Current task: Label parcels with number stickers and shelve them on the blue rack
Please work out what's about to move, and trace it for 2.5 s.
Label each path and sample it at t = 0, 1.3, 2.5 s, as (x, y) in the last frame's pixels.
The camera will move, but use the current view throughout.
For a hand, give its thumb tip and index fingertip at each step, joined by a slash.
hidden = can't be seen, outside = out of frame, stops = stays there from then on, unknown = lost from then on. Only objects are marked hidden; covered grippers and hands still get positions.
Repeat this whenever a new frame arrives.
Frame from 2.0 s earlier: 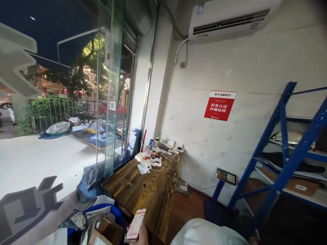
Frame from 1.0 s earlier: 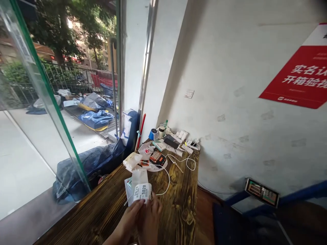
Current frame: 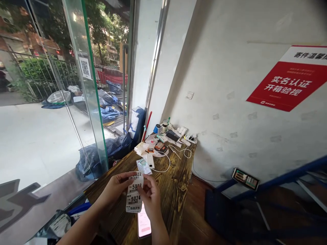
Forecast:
long white strip of number stickers: (135, 192) (132, 186) (151, 169)
small white number sticker: hidden (173, 182) outside
left hand: (137, 182)/(138, 174) (145, 174)/(142, 179) outside
right hand: (139, 185)/(143, 175) (173, 182)/(172, 184) outside

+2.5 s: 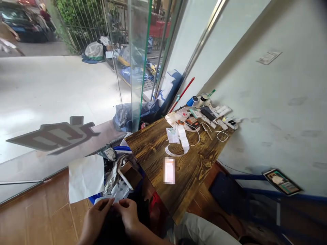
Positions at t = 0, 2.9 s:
left hand: (114, 199)/(114, 203) (134, 178)/(136, 182)
right hand: (113, 201)/(117, 204) (162, 179)/(170, 174)

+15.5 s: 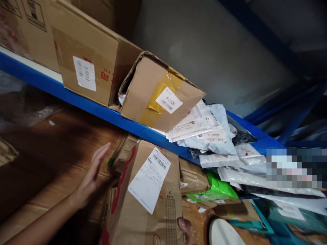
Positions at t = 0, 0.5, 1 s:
cardboard box with red print and white label: (147, 197) (153, 204) (158, 186)
left hand: (98, 175)/(105, 147) (131, 217)/(133, 177) (143, 202)/(142, 167)

